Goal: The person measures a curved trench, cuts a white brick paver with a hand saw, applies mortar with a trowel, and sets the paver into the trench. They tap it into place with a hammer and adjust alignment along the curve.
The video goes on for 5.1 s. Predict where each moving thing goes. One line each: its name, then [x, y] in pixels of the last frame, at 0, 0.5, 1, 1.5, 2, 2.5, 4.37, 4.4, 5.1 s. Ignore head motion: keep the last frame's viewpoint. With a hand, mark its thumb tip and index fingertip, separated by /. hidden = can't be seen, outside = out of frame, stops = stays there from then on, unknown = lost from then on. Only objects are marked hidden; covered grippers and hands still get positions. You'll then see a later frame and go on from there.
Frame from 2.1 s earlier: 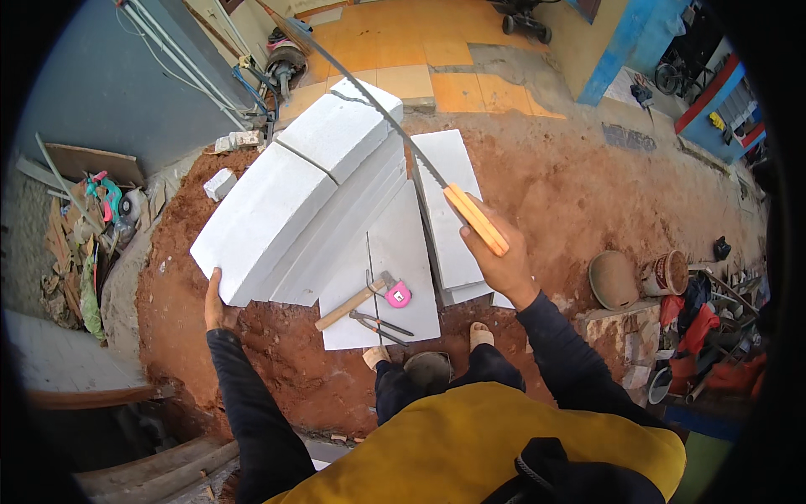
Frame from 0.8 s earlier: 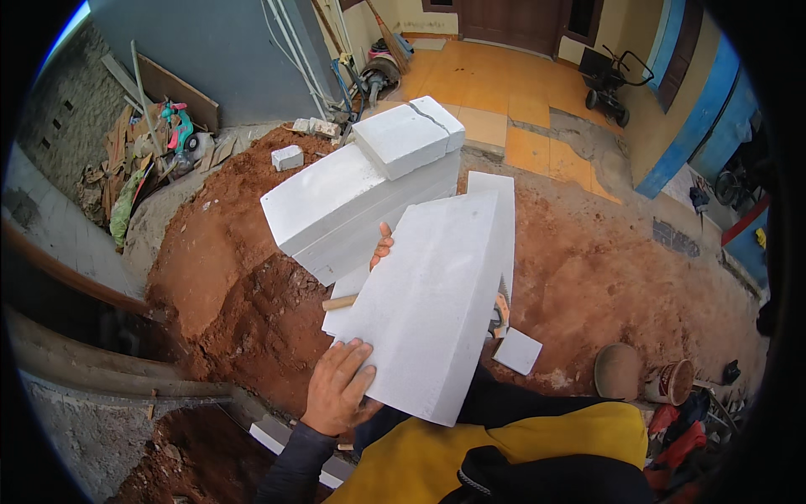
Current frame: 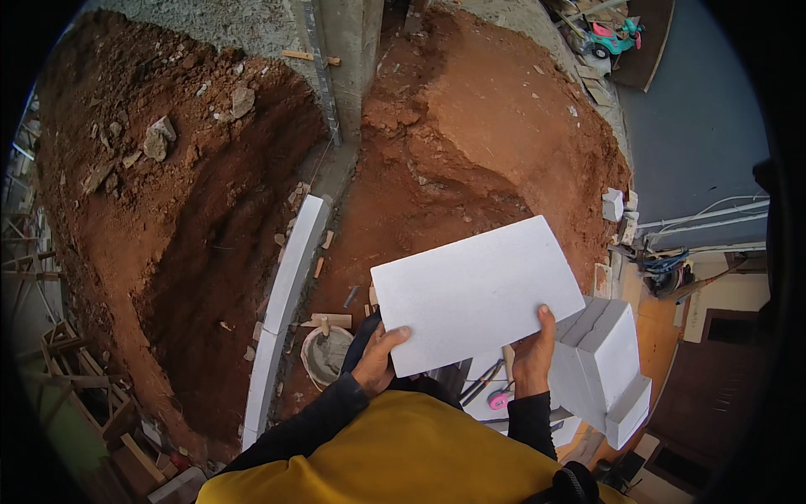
cut white brick paver: [476, 292] [383, 199] [354, 159] [345, 155] [339, 155] [346, 157] [355, 411] stops
left hand: [409, 332]/[408, 318] [327, 236]/[343, 243] [318, 189]/[334, 198] [315, 189]/[332, 194] [313, 186]/[329, 191] [322, 189]/[337, 191] [372, 403]/[381, 425] stops
right hand: [545, 312]/[539, 301] [412, 176]/[430, 181] [359, 138]/[383, 148] [345, 135]/[366, 142] [335, 134]/[356, 142] [345, 133]/[364, 139] [328, 330]/[326, 328] [325, 331]/[324, 329] [331, 340]/[330, 326]

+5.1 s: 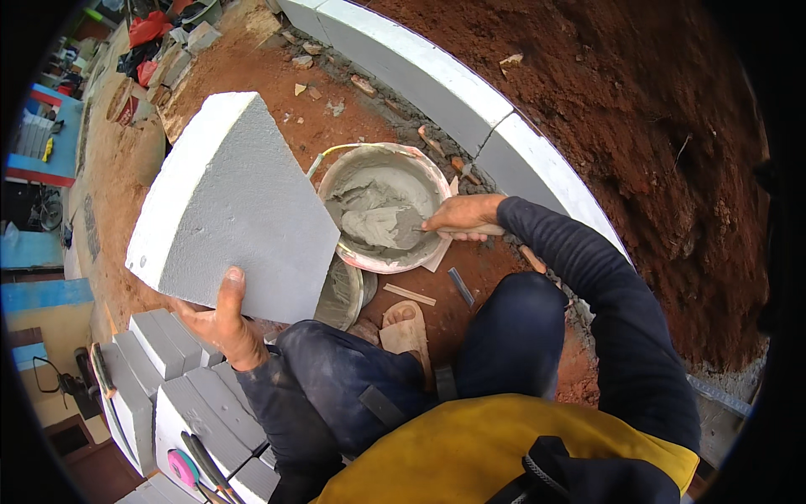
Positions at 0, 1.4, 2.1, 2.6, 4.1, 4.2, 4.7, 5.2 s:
cut white brick paver: [233, 214] [292, 203] [283, 199] [248, 209] [355, 167] [368, 167] [344, 169] [339, 176]
trowel with wooden handle: [409, 227] [392, 107] [417, 151] [437, 178] [598, 387] [606, 388] [617, 362] [610, 350]
left hand: [231, 272]/[185, 255] [299, 248]/[226, 216] [302, 243]/[229, 218] [256, 250]/[191, 237] [289, 180]/[242, 135] [306, 173]/[258, 126] [276, 163]/[257, 147] [274, 168]/[266, 160]
right hand: [426, 226]/[450, 238] [449, 160]/[463, 142] [454, 223]/[477, 204] [479, 211]/[489, 200] [595, 400]/[584, 418] [603, 397]/[590, 410] [617, 366]/[613, 358] [611, 356]/[605, 351]

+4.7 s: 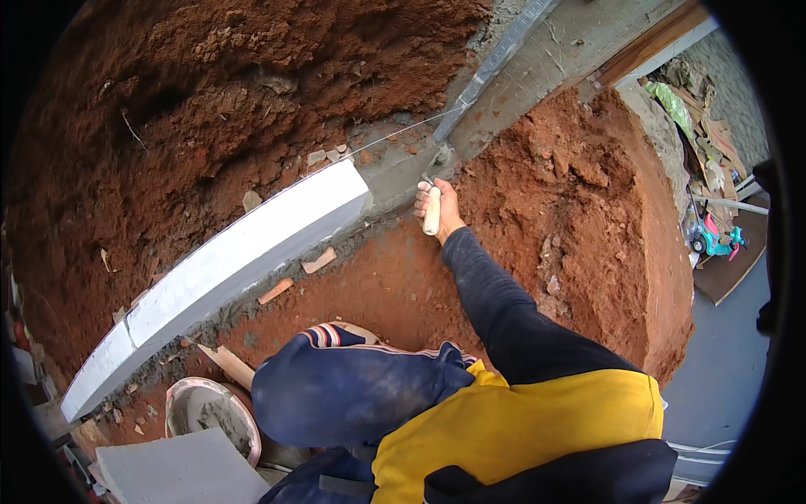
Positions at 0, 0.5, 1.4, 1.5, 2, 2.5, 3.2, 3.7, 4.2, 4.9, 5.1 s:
cut white brick paver: [176, 470] [181, 475] [186, 490] [186, 497] outside outside [191, 493] [185, 491] [187, 487] [189, 501] outside
trowel with wooden handle: [432, 176] [409, 191] [409, 241] [417, 260] [175, 396] [222, 421] [352, 262] [421, 174] [423, 178] [415, 236] [216, 320]
right hand: [437, 178]/[423, 184] [416, 193]/[405, 204] [431, 245]/[428, 274] [442, 264]/[449, 293] [192, 375]/[193, 354] [229, 411]/[228, 397] [395, 277]/[417, 272] [450, 198]/[458, 184] [446, 205]/[453, 193] [455, 249]/[462, 266] [266, 317]/[288, 299]

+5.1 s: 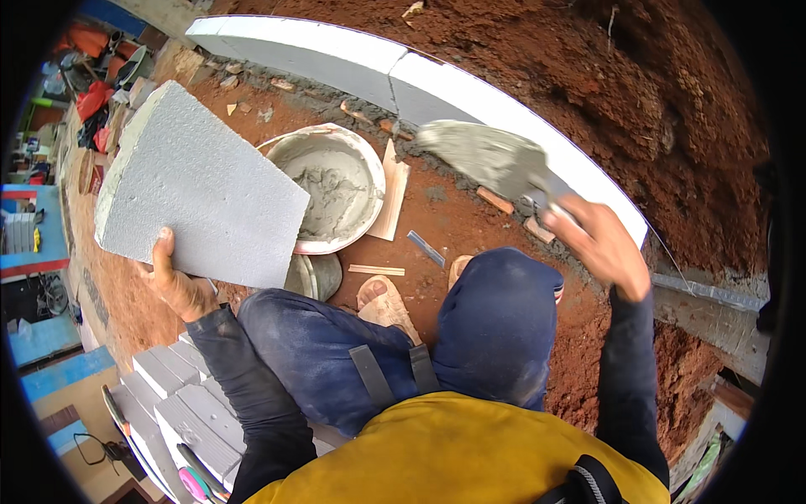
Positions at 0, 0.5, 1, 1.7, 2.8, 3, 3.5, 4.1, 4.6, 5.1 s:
cut white brick paver: [199, 192] [165, 238] [165, 240] [188, 232] [240, 179] [240, 178] [247, 175] [241, 164] [231, 163] [227, 180]
trowel with wooden handle: [501, 164] [327, 198] [329, 190] [508, 214] [602, 276] [618, 291] [631, 309] [584, 265] [601, 273] [599, 296]
left hand: [165, 235]/[141, 221] [148, 287]/[122, 280] [149, 292]/[120, 283] [154, 271]/[138, 249] [178, 204]/[157, 192] [176, 206]/[157, 196] [178, 206]/[157, 193] [170, 188]/[164, 181] [156, 182]/[155, 173] [164, 199]/[170, 184]
right hand: [549, 221]/[555, 231] [349, 210]/[359, 210] [345, 208]/[366, 197] [535, 255]/[534, 284] [595, 295]/[589, 309] [610, 306]/[598, 323] [626, 317]/[611, 322] [554, 275]/[561, 282] [590, 297]/[575, 297] [591, 325]/[577, 336]

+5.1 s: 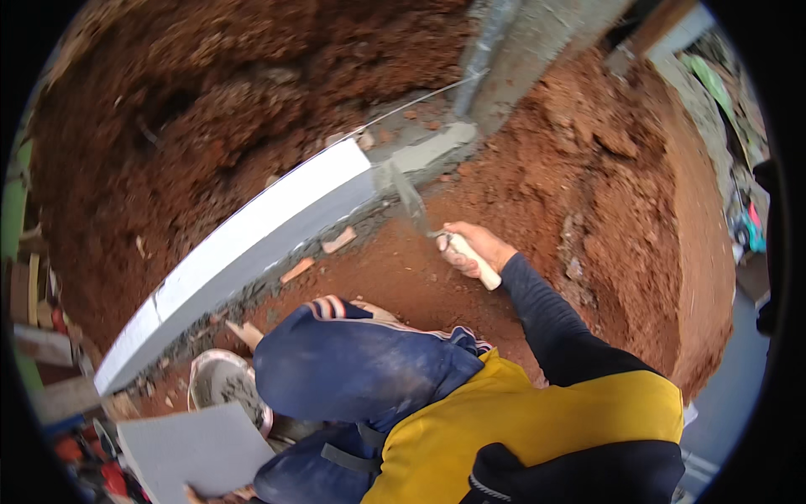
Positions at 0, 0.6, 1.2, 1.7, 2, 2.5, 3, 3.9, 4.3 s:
cut white brick paver: [193, 451] [188, 496] outside outside [202, 467] [185, 413] [183, 413] [183, 425] [182, 437]
trowel with wooden handle: [418, 212] [211, 304] [242, 403] [223, 376] [276, 276] [404, 198] [399, 211] [406, 214] [398, 186]
left hand: [183, 489]/[180, 480] outside outside outside [189, 496]/[180, 492] [149, 411]/[137, 405] [148, 415]/[138, 409] [161, 447]/[154, 437] [177, 472]/[170, 468]
right hand: [447, 232]/[447, 256] [242, 297]/[248, 278] [252, 396]/[256, 380] [235, 356]/[257, 348] [322, 277]/[352, 290] [405, 229]/[407, 246] [398, 250]/[406, 258] [408, 258]/[418, 262] [400, 232]/[409, 241]

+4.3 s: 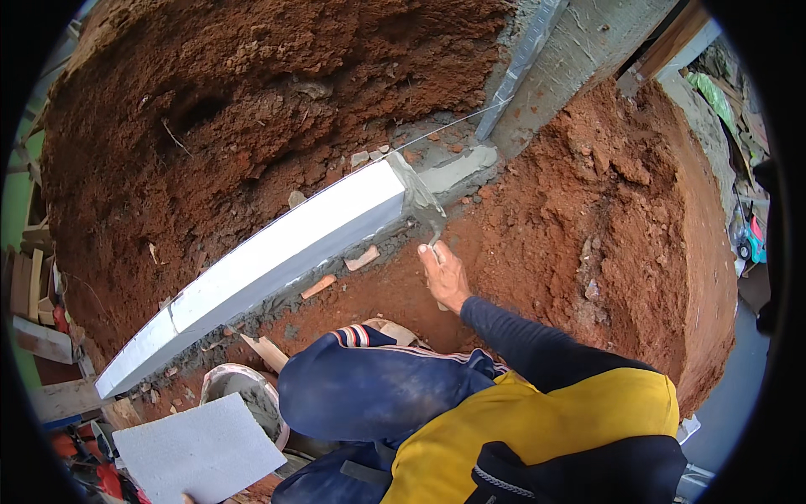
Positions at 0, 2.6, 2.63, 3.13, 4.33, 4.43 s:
cut white brick paver: [195, 451] hidden hidden [133, 138] [444, 33] [462, 76]
trowel with wooden handle: [424, 208] hidden hidden hidden [238, 389] [238, 389]

